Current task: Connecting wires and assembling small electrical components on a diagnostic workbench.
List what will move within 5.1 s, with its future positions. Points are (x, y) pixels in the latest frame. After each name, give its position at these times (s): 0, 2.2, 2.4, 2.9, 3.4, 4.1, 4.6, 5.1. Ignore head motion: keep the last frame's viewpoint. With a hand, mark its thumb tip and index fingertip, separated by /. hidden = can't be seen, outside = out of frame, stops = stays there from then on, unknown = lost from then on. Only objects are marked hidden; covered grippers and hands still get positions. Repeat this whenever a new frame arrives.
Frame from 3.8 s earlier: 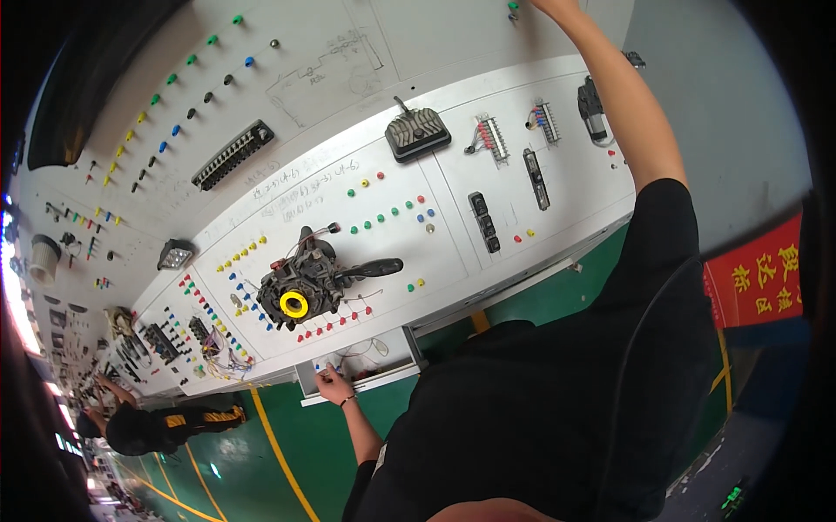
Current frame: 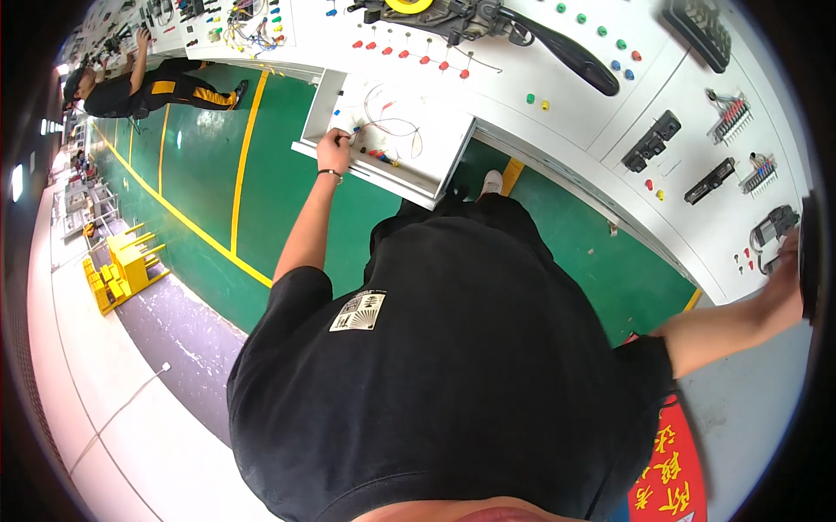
bunch of colored terminal caps: (345, 140) hidden hidden hidden (368, 132) (346, 156) (352, 145) (326, 144)
left hand: (344, 137)/(348, 136) (371, 104)/(370, 102) (382, 97)/(385, 96) (398, 79)/(397, 89) (360, 115)/(375, 116) (337, 139)/(360, 147) (350, 127)/(363, 135) (319, 127)/(338, 130)
right hand: (769, 280)/(763, 240) (474, 121)/(487, 120) (481, 113)/(493, 115) (452, 82)/(460, 77) (436, 69)/(459, 63) (388, 65)/(400, 52) (374, 113)/(378, 109) (392, 84)/(399, 83)

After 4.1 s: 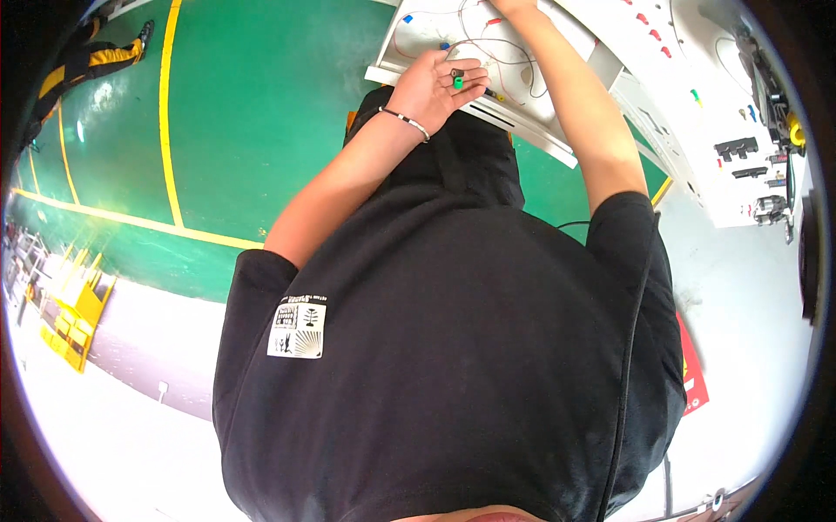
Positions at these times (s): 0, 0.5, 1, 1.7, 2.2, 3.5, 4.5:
bunch of colored terminal caps: (457, 80) (460, 63) (420, 60) (356, 61) (371, 52) (392, 52) (378, 54)
left hand: (443, 53)/(478, 68) (459, 37)/(478, 51) (406, 31)/(442, 39) (353, 22)/(350, 51) (353, 24)/(391, 29) (393, 18)/(410, 35) (381, 21)/(387, 40)
right hand: outside (504, 25)/(502, 20) outside (402, 23)/(410, 11) (423, 17)/(430, 1) (472, 22)/(474, 19) (487, 86)/(481, 83)

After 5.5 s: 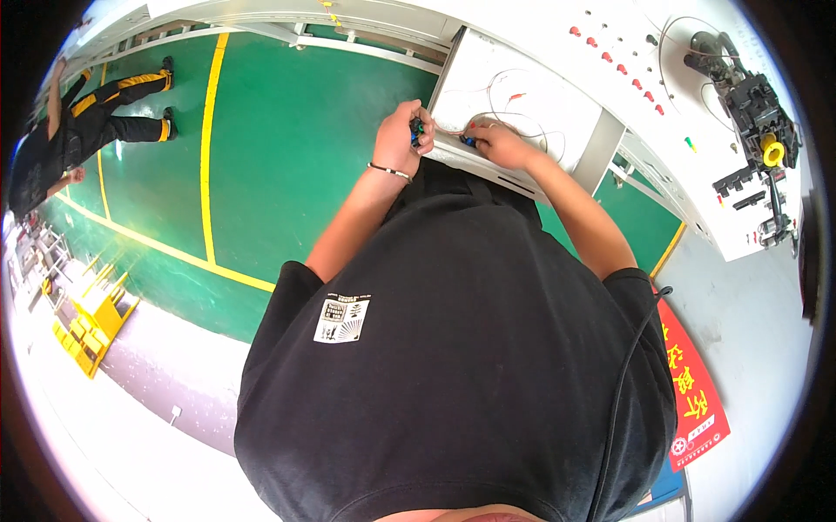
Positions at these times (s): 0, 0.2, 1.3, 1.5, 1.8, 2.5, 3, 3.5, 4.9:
bunch of colored terminal caps: (417, 132) (415, 132) (440, 115) (447, 111) (452, 111) (447, 116) (448, 112) stops
left hand: (417, 102)/(422, 120) (413, 102)/(421, 123) (434, 88)/(443, 107) (447, 84)/(453, 103) (451, 84)/(458, 100) (444, 92)/(452, 110) (448, 88)/(453, 105) stops
right hand: (481, 145)/(467, 136) (477, 143)/(463, 136) (451, 126)/(460, 121) (458, 132)/(466, 126) (462, 129)/(467, 127) (473, 134)/(473, 131) (476, 134)/(475, 132) (478, 138)/(476, 135) (497, 145)/(495, 143)

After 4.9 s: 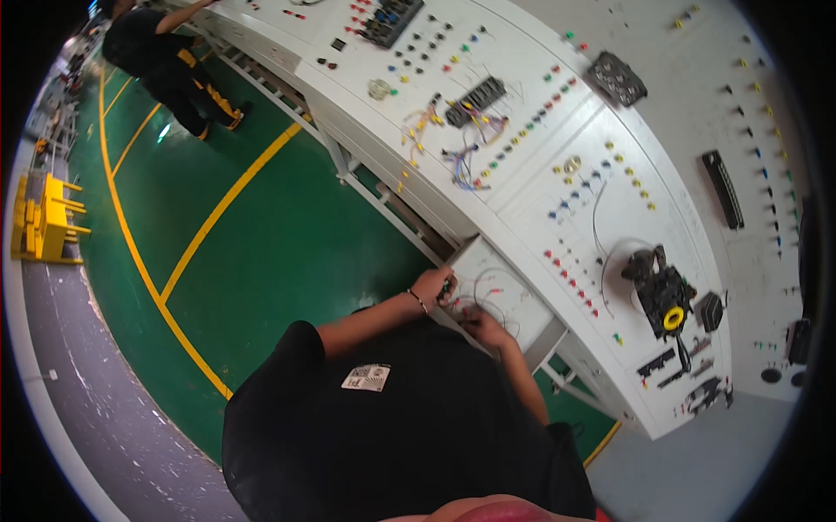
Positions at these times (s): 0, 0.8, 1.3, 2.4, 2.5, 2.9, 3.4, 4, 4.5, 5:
white drawer: (496, 303) (496, 303) (496, 303) (509, 297) (509, 297) (515, 290) stops
bunch of colored terminal caps: (445, 288) (447, 295) (434, 304) (442, 289) (439, 287) (438, 287) (436, 299) (466, 367) (505, 424) (550, 421)
left hand: (451, 271)/(452, 285) (453, 272)/(461, 289) (438, 288)/(441, 296) (455, 275)/(444, 287) (453, 273)/(442, 285) (452, 273)/(442, 286) (451, 284)/(445, 295) (478, 354)/(474, 364) (520, 411)/(510, 422) (565, 414)/(557, 423)
right hand: (464, 328)/(463, 327) (463, 291)/(466, 290) (446, 301)/(450, 296) (499, 321)/(518, 311) (502, 319)/(524, 311) (514, 303)/(555, 293) (525, 290)/(561, 287) (476, 375)/(487, 367) (516, 428)/(518, 426) (565, 431)/(562, 432)

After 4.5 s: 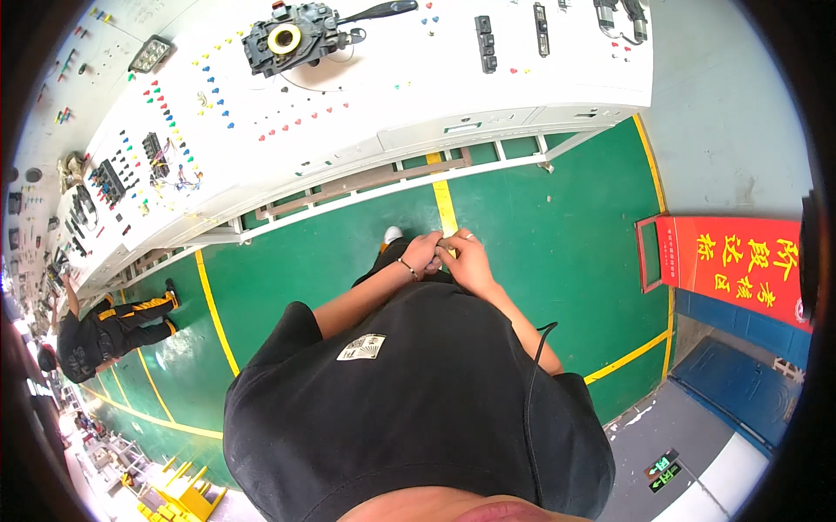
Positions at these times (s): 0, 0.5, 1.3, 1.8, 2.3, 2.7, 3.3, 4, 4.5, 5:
bunch of colored terminal caps: (440, 254) (487, 205) (543, 106) (560, 105) (581, 105) (583, 119) (598, 121) (579, 109) (564, 107) (557, 106)
yellow terminal cap: (452, 252) hidden hidden (605, 69) (596, 92) (585, 126) (596, 127) (577, 116) (563, 114) (556, 113)
black terminal cap: hidden hidden hidden hidden hidden (594, 102) (614, 75) (605, 60) (607, 62) hidden
left hand: (440, 230)/(442, 249) (497, 183)/(500, 199) (548, 92)/(551, 102) (556, 89)/(564, 97) (567, 87)/(586, 86) (574, 100)/(586, 100) (590, 103)/(603, 111) (571, 91)/(583, 99) (557, 89)/(568, 95) (550, 89)/(561, 94)
right hand: (440, 250)/(443, 246) (509, 197)/(510, 201) (610, 100)/(607, 101) (604, 73)/(604, 69) (600, 95)/(596, 86) (600, 104)/(595, 96) (614, 80)/(615, 74) (605, 65)/(610, 65) stops

